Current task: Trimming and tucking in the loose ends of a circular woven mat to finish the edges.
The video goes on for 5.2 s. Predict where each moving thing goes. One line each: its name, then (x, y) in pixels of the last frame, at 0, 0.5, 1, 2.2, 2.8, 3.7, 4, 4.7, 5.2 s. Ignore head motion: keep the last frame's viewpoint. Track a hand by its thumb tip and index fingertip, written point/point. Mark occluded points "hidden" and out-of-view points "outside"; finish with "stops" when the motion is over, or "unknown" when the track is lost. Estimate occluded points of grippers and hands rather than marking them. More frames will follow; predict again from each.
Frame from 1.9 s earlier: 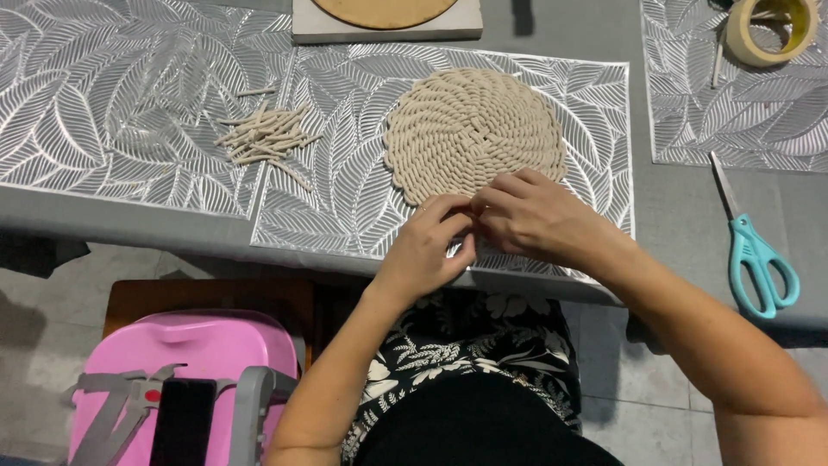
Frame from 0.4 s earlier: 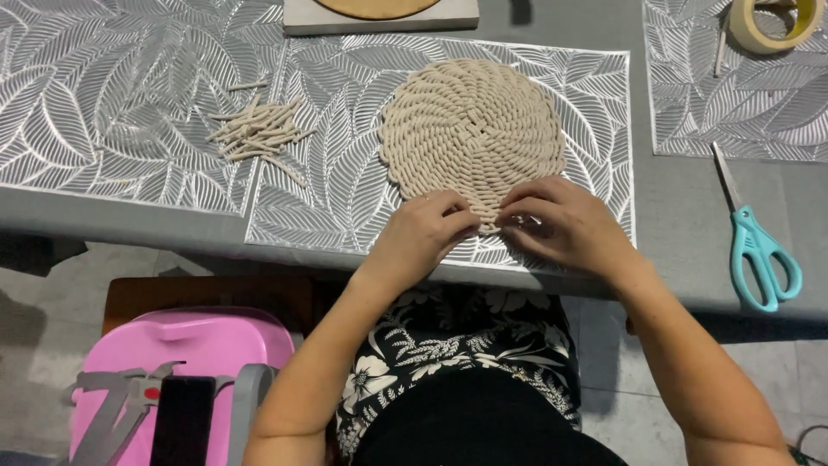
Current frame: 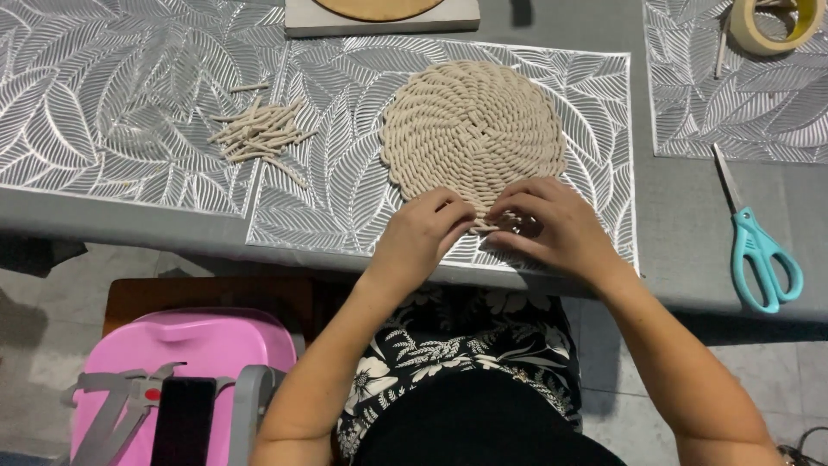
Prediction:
left hand: (471, 223)/(471, 214) (468, 222)/(470, 211) (463, 227)/(464, 219) (471, 220)/(473, 213) (476, 221)/(471, 210) (484, 213)/(478, 214) (480, 221)/(479, 209) (475, 225)/(471, 219) (484, 215)/(482, 198)
right hand: (490, 238)/(490, 214) (493, 233)/(494, 222) (493, 219)/(492, 210) (486, 224)/(496, 216) (491, 224)/(500, 217) (490, 225)/(489, 207) (490, 224)/(501, 210) (490, 219)/(491, 209) (488, 214)/(494, 206)

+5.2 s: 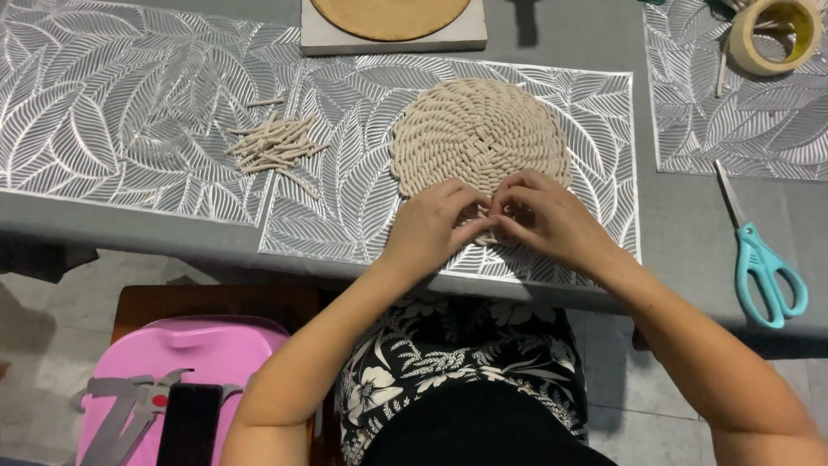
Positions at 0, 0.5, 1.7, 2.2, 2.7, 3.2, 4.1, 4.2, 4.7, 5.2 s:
left hand: (489, 225)/(487, 209) (477, 226)/(475, 219) (480, 225)/(478, 214) (489, 222)/(481, 211) (473, 228)/(474, 223) (474, 224)/(470, 219) (475, 216)/(477, 205) (475, 217)/(473, 208) (490, 242)/(480, 183) (502, 299)/(492, 208)
right hand: (494, 224)/(499, 216) (498, 224)/(493, 216) (492, 227)/(491, 216) (499, 226)/(500, 216) (491, 218)/(494, 207) (484, 222)/(489, 217) (494, 220)/(492, 209) (489, 216)/(490, 208) (526, 191)/(523, 178) (490, 275)/(490, 200)

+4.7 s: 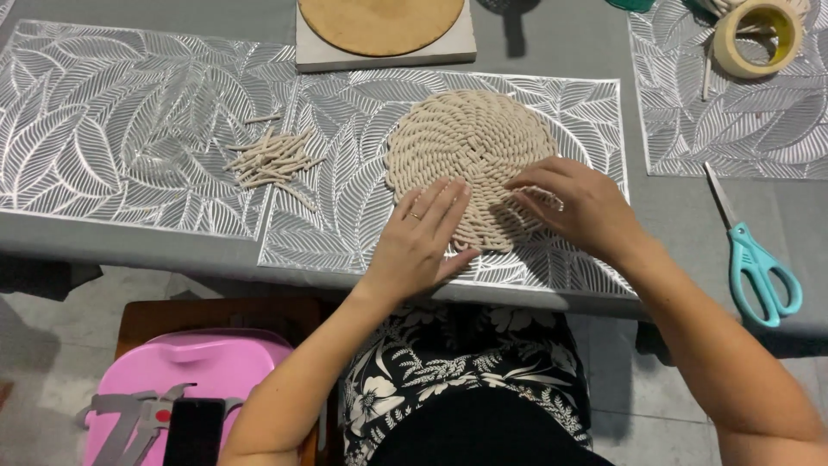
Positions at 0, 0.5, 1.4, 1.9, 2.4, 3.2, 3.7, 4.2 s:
left hand: (484, 250)/(472, 193) (498, 306)/(485, 216) (493, 201)/(457, 121) (428, 145)/(414, 130) (472, 220)/(467, 213) (473, 217)/(467, 211) (478, 221)/(466, 219) (472, 229)/(479, 214)
right hand: (518, 199)/(514, 187) (485, 282)/(483, 209) (505, 185)/(500, 132) (512, 156)/(530, 128) (486, 224)/(488, 215) (483, 236)/(491, 226) (488, 232)/(492, 221) (501, 232)/(490, 212)

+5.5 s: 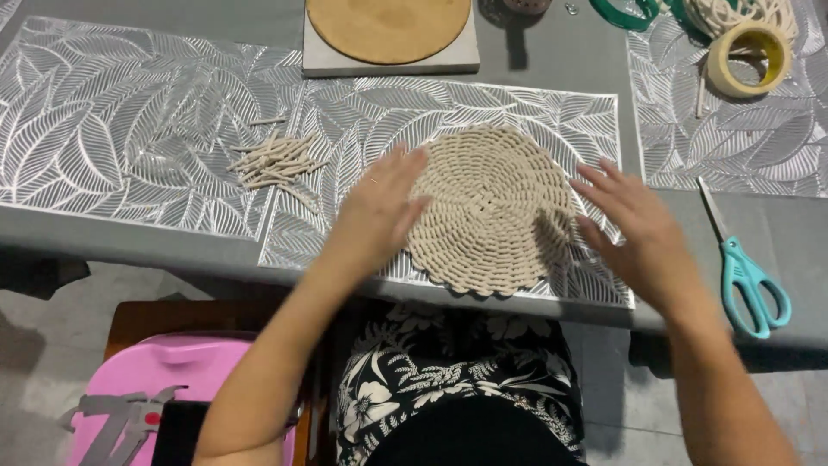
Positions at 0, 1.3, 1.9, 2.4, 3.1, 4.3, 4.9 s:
round beige woven rope mat: (488, 207) (488, 207) (488, 207) (488, 207) (484, 180) (479, 175) (480, 175)
left hand: (432, 197)/(430, 154) (290, 126)/(294, 95) (425, 164)/(400, 129) (495, 207)/(487, 166) (459, 129)/(461, 111) (480, 128)/(492, 99) (483, 115)/(489, 110)
right hand: (576, 227)/(569, 180) (685, 163)/(662, 126) (601, 196)/(590, 156) (504, 190)/(511, 146) (519, 136)/(521, 122) (511, 140)/(503, 100) (512, 139)/(503, 101)

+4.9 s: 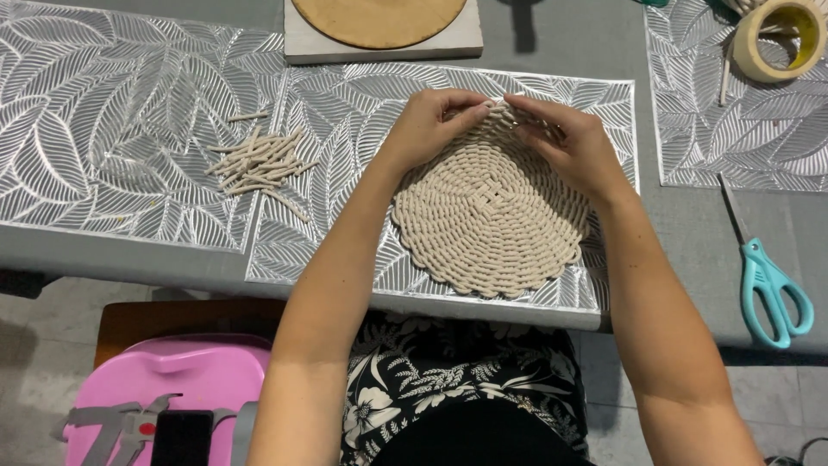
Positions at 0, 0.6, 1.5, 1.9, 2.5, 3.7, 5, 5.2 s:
left hand: (488, 113)/(494, 105) (487, 132)/(488, 102) (478, 175)/(478, 146) (500, 137)/(501, 109) (492, 130)/(500, 114) (497, 139)/(509, 136) (487, 87)/(497, 117) (489, 130)/(476, 149)
right hand: (519, 138)/(510, 96) (516, 133)/(510, 94) (502, 129)/(508, 101) (503, 119)/(511, 110) (502, 116)/(518, 105) (521, 121)/(525, 122) (512, 129)/(516, 116) (513, 131)/(515, 115)

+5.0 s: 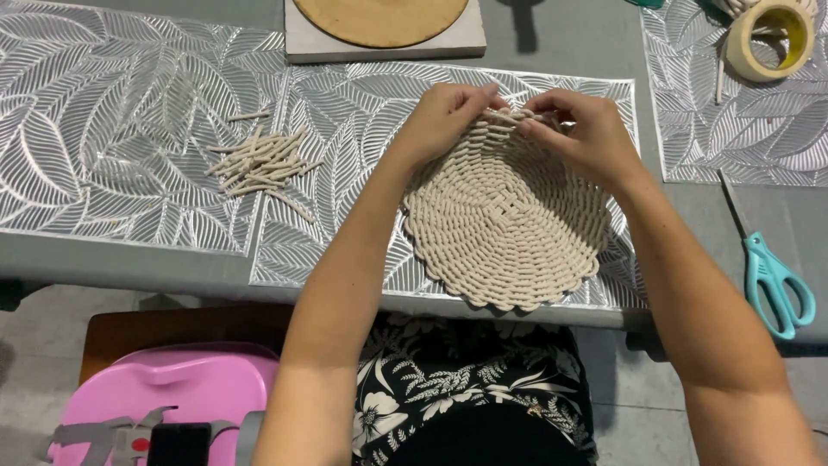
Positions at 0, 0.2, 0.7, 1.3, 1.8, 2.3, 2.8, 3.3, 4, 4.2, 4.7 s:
round beige woven rope mat: (506, 208) (507, 209) (543, 134) (494, 154) stops
left hand: (500, 85)/(506, 117) (501, 129)/(486, 148) (513, 86)/(553, 57) (448, 251)/(460, 236) (449, 251)/(460, 237) (488, 270)/(510, 227) (502, 257)/(507, 232) (501, 255)/(511, 222) (502, 257)/(508, 233) (502, 257)/(507, 234) (517, 251)/(515, 229)
right hand: (521, 129)/(524, 115) (522, 130)/(523, 115) (591, 85)/(618, 68) (509, 244)/(509, 232) (494, 248)/(501, 242) (547, 224)/(542, 219) (541, 235)/(541, 228) (525, 249)/(524, 245) (528, 241)/(525, 238) (530, 241)/(526, 239) (534, 243)/(534, 241)

